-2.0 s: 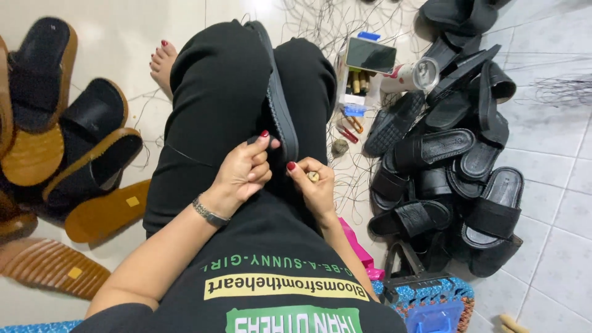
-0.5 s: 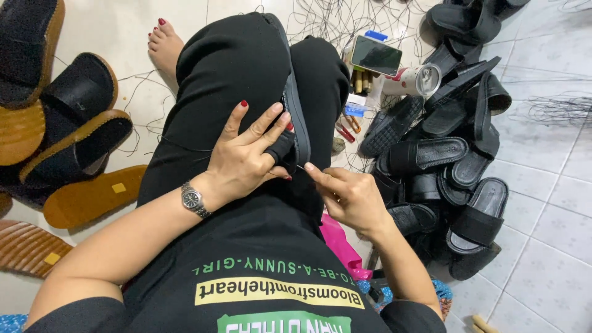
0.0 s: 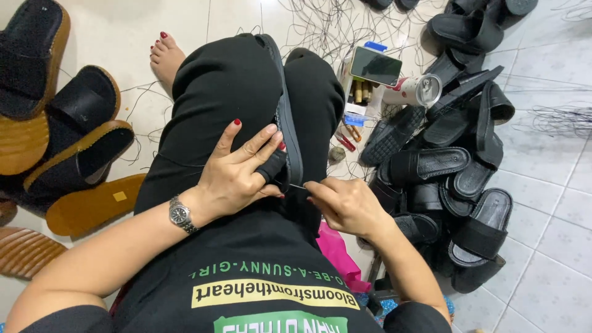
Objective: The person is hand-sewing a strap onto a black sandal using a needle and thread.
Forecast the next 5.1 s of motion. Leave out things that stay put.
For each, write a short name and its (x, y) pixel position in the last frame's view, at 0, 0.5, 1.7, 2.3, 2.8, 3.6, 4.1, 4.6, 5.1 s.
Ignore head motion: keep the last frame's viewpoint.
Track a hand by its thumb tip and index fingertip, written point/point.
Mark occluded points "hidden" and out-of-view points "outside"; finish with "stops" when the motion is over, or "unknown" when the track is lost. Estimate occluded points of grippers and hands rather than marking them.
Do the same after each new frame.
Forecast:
black slide sandal: (285, 111) (286, 113) (287, 122) (283, 125) (282, 127) (285, 124) (286, 89) (291, 97) (291, 97)
wooden-handled sewing awl: (308, 190) (298, 188) (301, 200) (333, 224) (342, 205) (324, 187) (310, 172) (318, 202) (285, 280)
black sewing thread: (185, 164) hidden (272, 191) (288, 206) (305, 209) hidden hidden (283, 184) (261, 178)
left hand: (289, 191)/(276, 162) (287, 194)/(274, 160) (277, 210)/(280, 200) (279, 199)/(278, 186) (284, 198)/(279, 192) (232, 179)/(203, 169) (274, 194)/(249, 198) (274, 164)/(256, 176) (247, 182)/(259, 188)
right hand: (315, 197)/(304, 186) (301, 198)/(296, 185) (319, 218)/(300, 201) (301, 229)/(306, 224) (321, 208)/(322, 210) (391, 173)/(406, 158) (284, 164)/(300, 132) (292, 189)/(293, 196) (278, 274)/(263, 261)

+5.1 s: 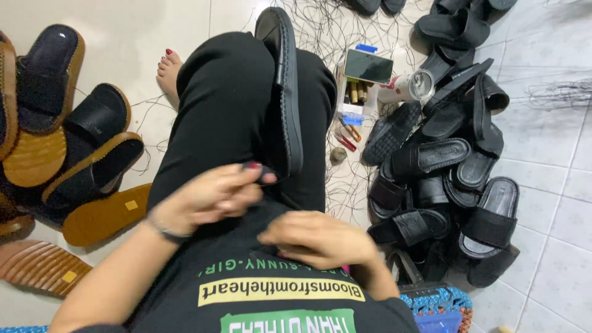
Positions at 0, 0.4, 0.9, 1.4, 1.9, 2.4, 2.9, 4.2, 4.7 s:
wooden-handled sewing awl: (289, 250) (313, 178) (326, 185) (306, 174) (309, 177) (291, 176) (296, 183) (340, 200) (319, 209)
black sewing thread: (263, 167) (248, 165) (199, 146) (199, 146) (199, 146) (214, 157) (228, 167) (301, 192) (272, 186)
left hand: (249, 168)/(261, 174) (188, 143)/(146, 134) (293, 177)/(267, 162) (290, 171)/(281, 147) (290, 178)/(282, 145) (281, 178)/(270, 152) (264, 193)/(273, 185) (285, 183)/(278, 162) (267, 178)/(263, 183)
right hand: (282, 245)/(267, 233) (325, 188)/(301, 170) (332, 195)/(304, 168) (319, 183)/(301, 171) (318, 185)/(310, 173) (300, 186)/(295, 175) (303, 194)/(299, 182) (317, 200)/(318, 201) (299, 206)/(289, 196)

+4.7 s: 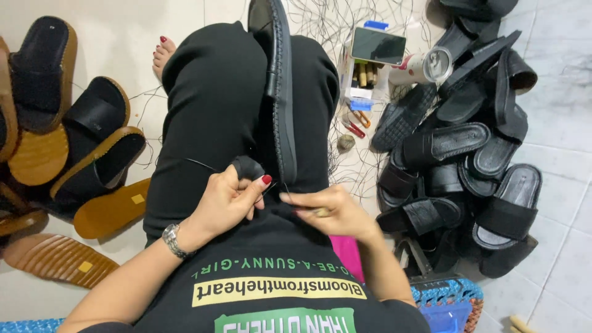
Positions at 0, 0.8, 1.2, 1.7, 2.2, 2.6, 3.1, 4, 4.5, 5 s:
wooden-handled sewing awl: (319, 213) (316, 201) (317, 189) (271, 248) (318, 184) (321, 190) (303, 176) (296, 175) (296, 189) (298, 183)
black sewing thread: (270, 188) (276, 186) (283, 174) (274, 177) (262, 180) (183, 161) (183, 161) (183, 161) (234, 175) (278, 187)
left hand: (265, 180)/(261, 185) (253, 188)/(241, 182) (269, 152)/(250, 167) (253, 189)/(262, 199) (258, 195)/(230, 161) (288, 178)/(286, 142) (287, 179)/(275, 152) (284, 180)/(271, 154) (256, 212)/(264, 200) (270, 189)/(274, 180)
right hand: (299, 210)/(287, 200) (293, 199)/(298, 183) (292, 177)/(295, 187) (274, 255)/(263, 243) (328, 191)/(294, 174) (328, 201)/(299, 174) (311, 187)/(293, 172) (305, 183)/(296, 174) (303, 198)/(299, 185) (320, 199)/(302, 184)

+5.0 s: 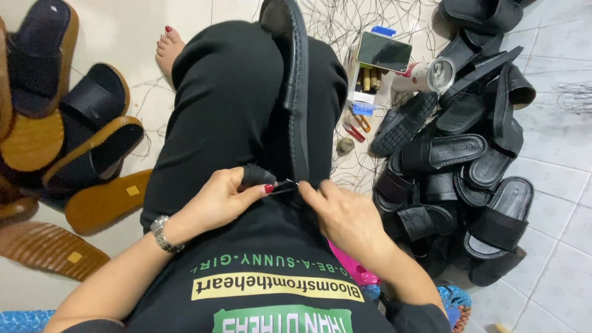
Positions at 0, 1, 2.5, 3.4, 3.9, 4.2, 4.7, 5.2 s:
wooden-handled sewing awl: (301, 185) (332, 204) (326, 199) (270, 251) (318, 187) (319, 190) (300, 177) (318, 189)
black sewing thread: (280, 188) (280, 185) (282, 190) (269, 183) (261, 179) (186, 167) stops
left hand: (272, 189)/(276, 181) (277, 188)/(275, 163) (260, 189)/(248, 196) (244, 186)/(258, 183) (246, 187)/(218, 163) (292, 181)/(281, 154) (289, 180)/(271, 162) (291, 187)/(274, 159)
right hand: (321, 201)/(304, 186) (300, 209)/(305, 206) (305, 195)/(306, 181) (282, 252)/(267, 239) (326, 193)/(296, 177) (325, 203)/(298, 176) (311, 187)/(294, 177) (321, 199)/(300, 182)

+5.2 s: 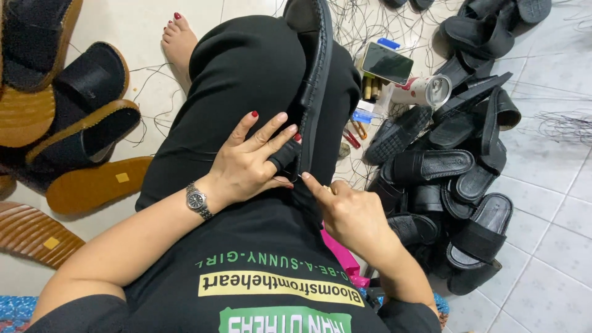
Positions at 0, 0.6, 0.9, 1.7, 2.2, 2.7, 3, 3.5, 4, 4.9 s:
black slide sandal: (314, 85) (313, 85) (313, 86) (310, 83) (310, 83) (309, 84) (317, 86) (308, 88) (313, 91) (272, 144)
wooden-handled sewing awl: (324, 188) (310, 181) (305, 179) (301, 177) (302, 179) (315, 180) (323, 181) (333, 196) (360, 195) (275, 201)
black sewing thread: (190, 159) (190, 159) (190, 159) (281, 176) (280, 178) (295, 181) (305, 182) (293, 188) (323, 187) hidden
left hand: (297, 184)/(283, 154) (295, 182)/(278, 160) (294, 180)/(280, 155) (280, 189)/(285, 178) (273, 183)/(271, 173) (298, 198)/(285, 162) (297, 188)/(277, 172) (284, 182)/(290, 147) (316, 189)/(295, 154) (265, 200)/(233, 206)
right hand: (326, 199)/(306, 179) (318, 185)/(312, 177) (311, 188)/(306, 179) (322, 185)/(308, 177) (321, 190)/(307, 179) (326, 195)/(299, 176) (336, 192)/(311, 174) (303, 195)/(305, 191) (348, 193)/(351, 198) (284, 213)/(269, 194)

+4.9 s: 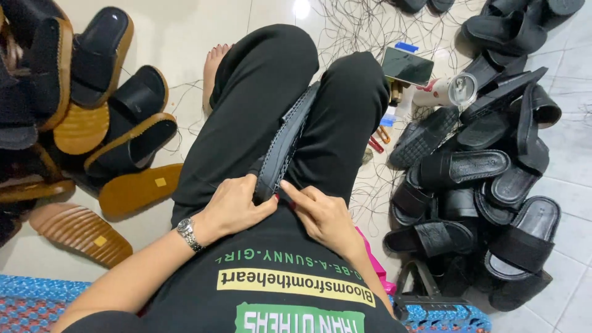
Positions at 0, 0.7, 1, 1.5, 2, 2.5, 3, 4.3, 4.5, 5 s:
wooden-handled sewing awl: (289, 192) (284, 188) (277, 186) (283, 192) (270, 184) (281, 185) (274, 186) (324, 191) (319, 193) (390, 222)
black sewing thread: hidden (202, 181) (202, 181) (216, 180) (230, 180) (243, 180) (254, 175) (285, 193) (291, 192) (313, 204)
left hand: (280, 193)/(251, 200) (278, 193)/(252, 199) (276, 191)/(255, 193) (272, 189)/(253, 194) (270, 192)/(251, 189) (223, 184)/(215, 184) (244, 181)/(246, 170) (263, 190)/(248, 193) (264, 191)/(250, 175) (269, 193)/(253, 176)
right hand: (297, 204)/(282, 185) (298, 203)/(279, 185) (282, 193)/(268, 177) (284, 195)/(274, 188) (269, 189)/(267, 178) (281, 191)/(280, 180) (280, 191)/(276, 180) (302, 198)/(302, 197) (319, 198)/(316, 195) (443, 232)/(456, 214)

